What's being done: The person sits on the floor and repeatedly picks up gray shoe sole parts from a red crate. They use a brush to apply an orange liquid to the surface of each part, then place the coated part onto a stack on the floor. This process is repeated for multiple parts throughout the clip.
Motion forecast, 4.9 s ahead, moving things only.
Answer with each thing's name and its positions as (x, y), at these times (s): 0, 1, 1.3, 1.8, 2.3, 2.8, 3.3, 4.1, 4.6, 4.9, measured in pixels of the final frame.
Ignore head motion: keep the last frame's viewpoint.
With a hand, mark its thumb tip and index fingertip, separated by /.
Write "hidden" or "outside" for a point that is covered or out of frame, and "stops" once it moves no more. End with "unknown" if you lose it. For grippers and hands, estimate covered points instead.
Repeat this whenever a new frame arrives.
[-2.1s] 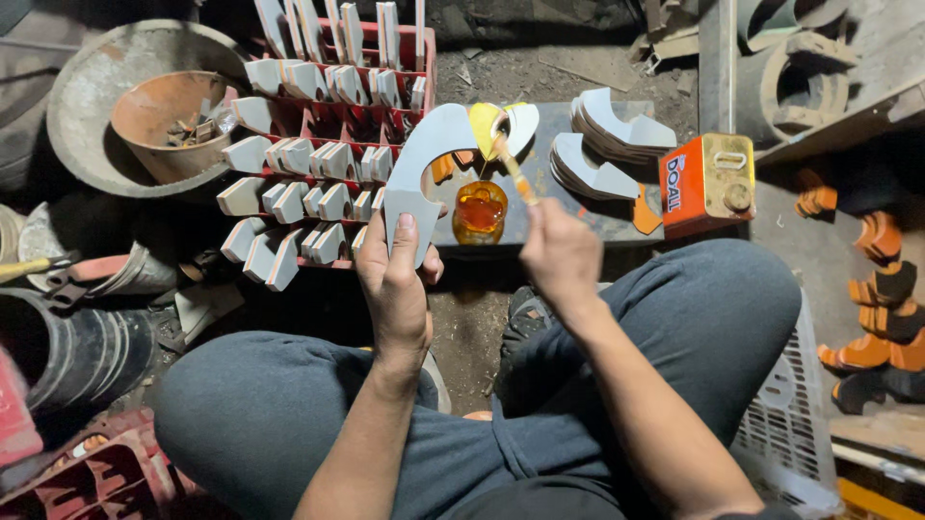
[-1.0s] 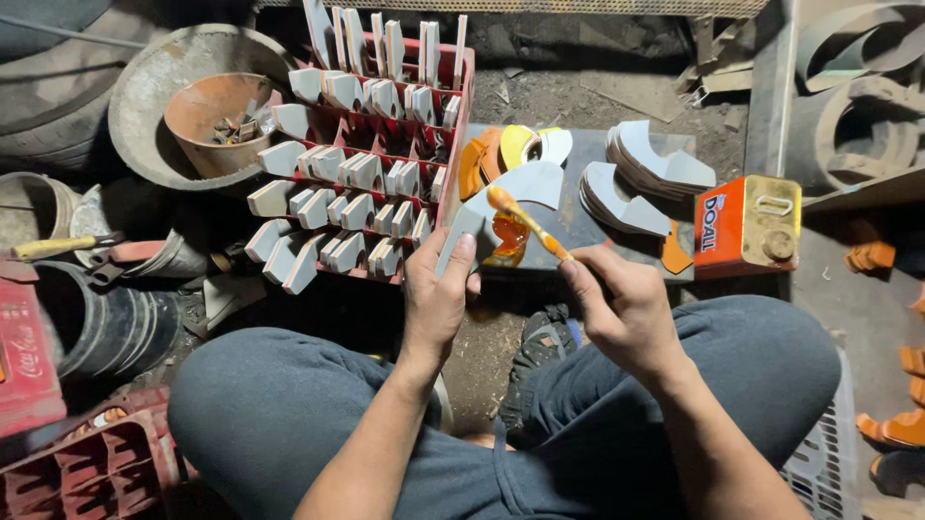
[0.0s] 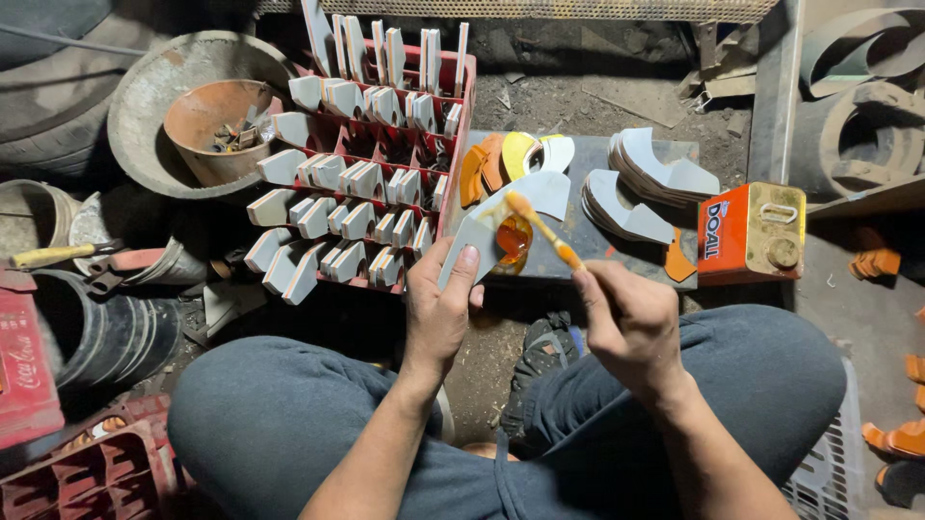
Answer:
orange glue-covered toothbrush: (551, 237) (543, 227) (542, 228) (556, 214) (534, 226) (557, 207) (554, 212) (547, 219) (532, 216) (562, 204)
curved gray flat piece: (491, 214) (491, 210) (486, 203) (487, 198) (496, 203) (497, 198) (485, 195) (472, 193) (482, 197) (487, 193)
right hand: (574, 277)/(571, 273) (561, 274)/(559, 270) (560, 272)/(560, 270) (568, 263)/(567, 262) (558, 263)/(557, 265) (566, 250)/(563, 254) (563, 260)/(561, 261) (558, 264)/(555, 264) (556, 259)/(553, 259) (572, 249)/(569, 249)

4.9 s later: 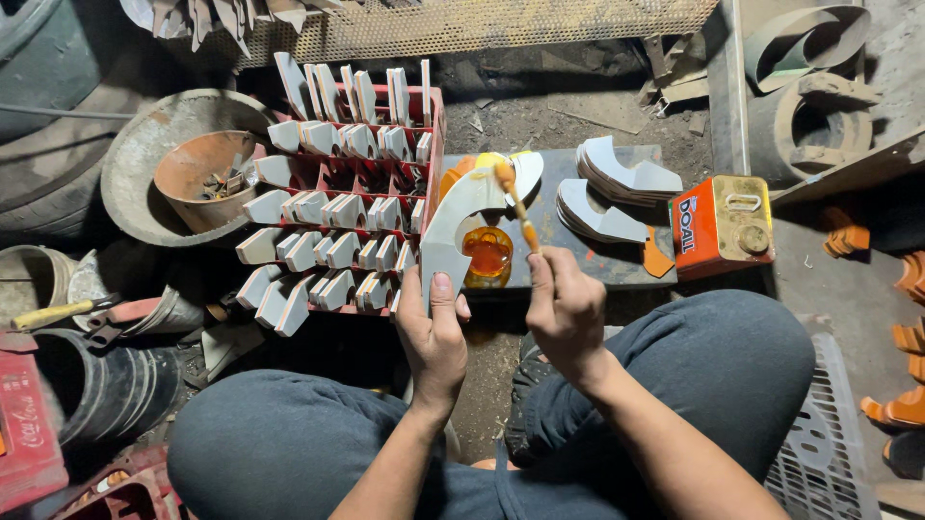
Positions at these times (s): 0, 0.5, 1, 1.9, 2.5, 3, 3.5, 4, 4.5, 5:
orange glue-covered toothbrush: (522, 215) (511, 221) (497, 233) (662, 163) (540, 238) (527, 241) (511, 258) (527, 238) (512, 256) (538, 229)
curved gray flat piece: (451, 212) (456, 214) (445, 213) (460, 213) (499, 212) (487, 212) (479, 210) (485, 213) (486, 210) (481, 233)
left hand: (441, 272)/(457, 275) (447, 273)/(459, 277) (438, 271)/(451, 267) (446, 268)/(455, 243) (474, 264)/(450, 231) (464, 269)/(435, 219) (453, 272)/(424, 223) (460, 274)/(431, 224) (454, 272)/(426, 223) (427, 271)/(424, 229)
right hand: (536, 255)/(534, 256) (529, 261)/(530, 259) (526, 268)/(524, 268) (662, 203)/(662, 207) (572, 278)/(566, 274) (560, 275)/(558, 275) (546, 288)/(545, 285) (558, 276)/(555, 278) (548, 286)/(547, 285) (573, 262)/(572, 262)

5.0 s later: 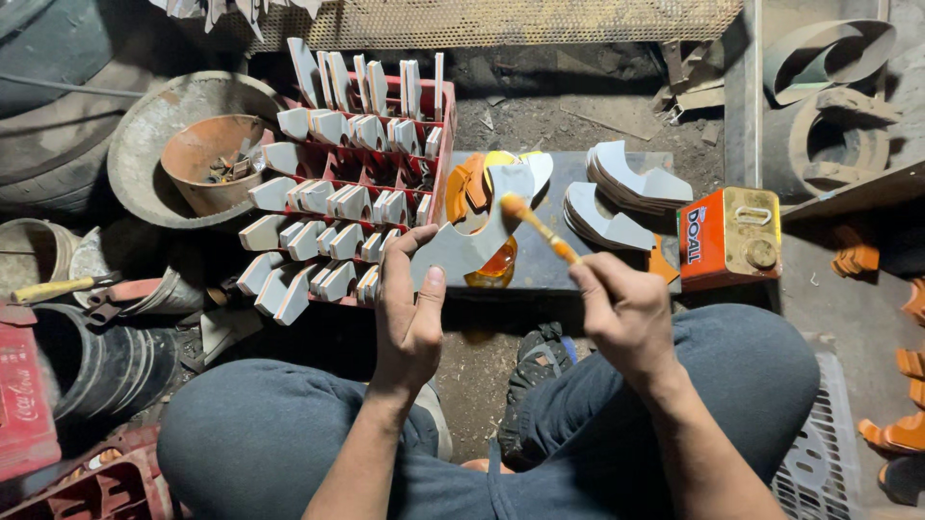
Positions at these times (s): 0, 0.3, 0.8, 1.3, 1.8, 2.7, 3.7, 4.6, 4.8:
orange glue-covered toothbrush: (546, 234) (528, 258) (569, 222) (576, 227) (543, 270) (568, 232) (554, 251) (617, 202) (628, 204)
curved gray flat piece: (488, 235) (490, 236) (487, 235) (494, 246) (492, 262) (505, 271) (477, 264) (498, 220) (475, 213)
left hand: (432, 271)/(431, 229) (424, 266)/(427, 234) (416, 265)/(422, 237) (417, 264)/(426, 242) (414, 268)/(426, 246) (419, 271)/(434, 254) (400, 262)/(415, 248) (446, 261)/(474, 265) (433, 252)/(473, 268)
right hand: (579, 270)/(578, 269) (568, 287)/(567, 284) (602, 260)/(597, 254) (609, 267)/(603, 257) (585, 295)/(583, 289) (605, 266)/(603, 263) (594, 280)/(591, 276) (636, 251)/(627, 253) (642, 255)/(631, 256)

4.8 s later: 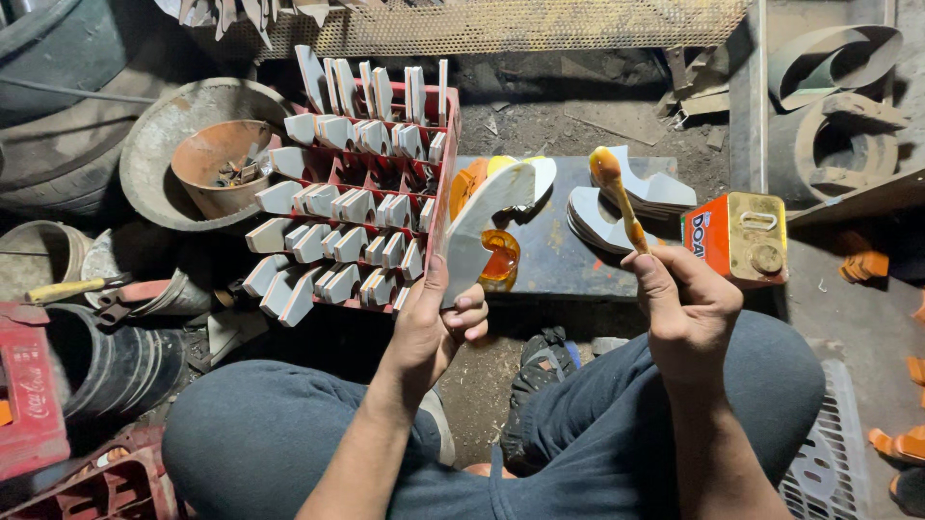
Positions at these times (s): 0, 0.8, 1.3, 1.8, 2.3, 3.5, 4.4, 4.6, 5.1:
orange glue-covered toothbrush: (626, 208) (528, 243) (587, 210) (601, 213) (576, 211) (564, 221) (905, 174) outside outside
curved gray flat piece: (474, 217) (475, 227) (423, 188) (287, 145) (303, 149) hidden hidden (317, 168) (317, 168)
left hand: (433, 255)/(473, 271) (434, 261)/(474, 295) (389, 248)/(421, 272) (261, 138)/(237, 142) (299, 144)/(278, 146) (316, 162)/(300, 158) (443, 149)/(410, 150) (589, 223)/(560, 216) (623, 227)/(603, 253)
right hand: (640, 259)/(630, 261) (557, 279)/(557, 279) (604, 248)/(599, 253) (628, 259)/(617, 265) (601, 252)/(595, 255) (587, 254)/(586, 253) (880, 233)/(818, 256) (910, 245)/(847, 263) (903, 248)/(852, 262)

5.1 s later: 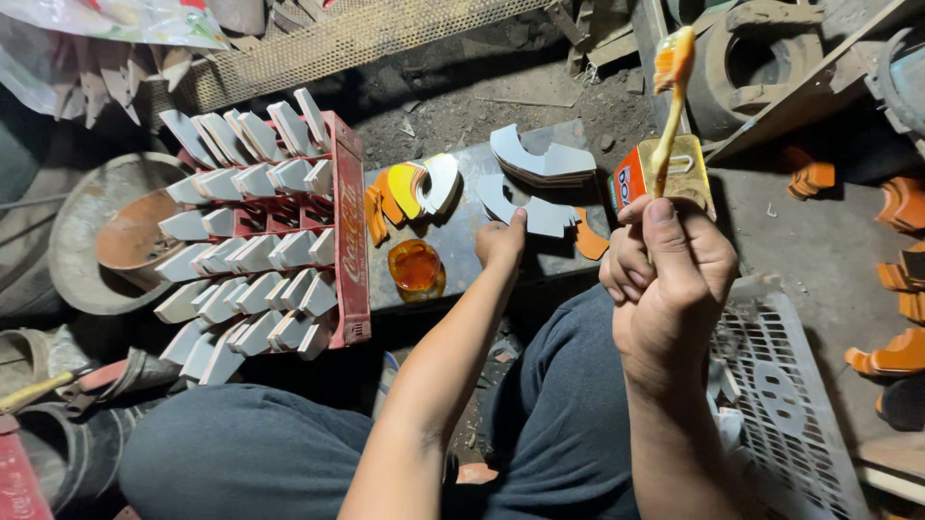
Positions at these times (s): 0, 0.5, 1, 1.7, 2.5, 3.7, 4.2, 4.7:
orange glue-covered toothbrush: (669, 133) (483, 179) (404, 277) (383, 269) (368, 230) (373, 206) (343, 262) (328, 272)
curved gray flat piece: (517, 214) (349, 235) (225, 292) (204, 281) (181, 298) (242, 271) (302, 259) (296, 253)
left hand: (524, 206)/(516, 236) (348, 243)/(361, 254) (194, 318)/(237, 308) (172, 320)/(217, 297) (143, 339)/(199, 317) (227, 316)/(253, 292) (282, 294)/(305, 278) (269, 285)/(299, 270)
right hand: (666, 202)/(630, 226) (511, 226)/(513, 231) (421, 299)/(427, 294) (404, 299)/(418, 306) (399, 290)/(408, 297) (409, 257)/(406, 264) (385, 296)/(386, 291) (363, 304)/(364, 297)

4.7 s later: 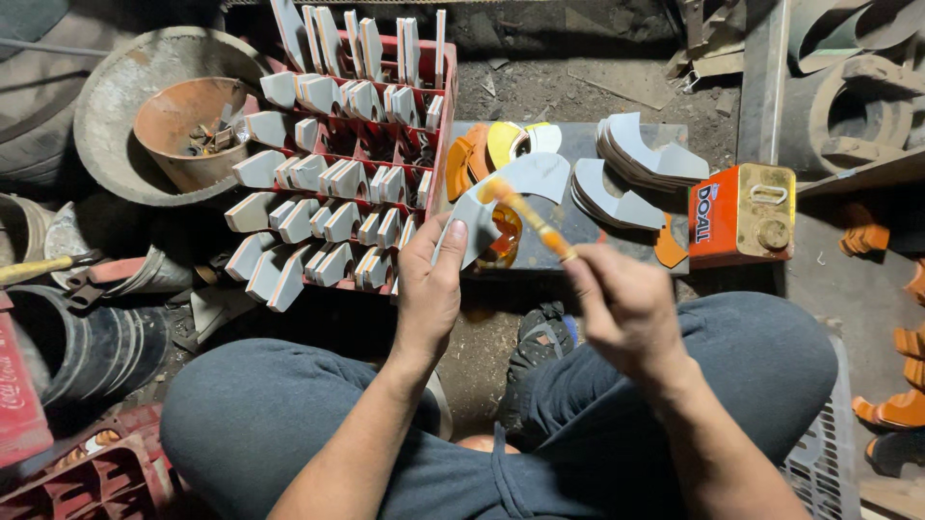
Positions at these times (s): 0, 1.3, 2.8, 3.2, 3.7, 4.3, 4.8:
orange glue-covered toothbrush: (533, 221) (518, 219) (553, 188) (560, 191) (547, 192) (541, 198) (510, 204)
curved gray flat piece: (488, 192) (470, 189) (474, 184) (473, 185) (473, 185) (458, 176) (459, 179)
left hand: (460, 220)/(481, 211) (451, 226)/(465, 223) (451, 235)/(457, 227) (451, 238)/(457, 230) (452, 238)/(457, 230) (436, 236)/(449, 228) (434, 239)/(449, 228)
right hand: (568, 263)/(568, 256) (538, 266)/(539, 264) (550, 239)/(550, 245) (548, 238)/(550, 246) (537, 249)/(538, 248) (534, 252)/(537, 256) (526, 256)/(529, 254)

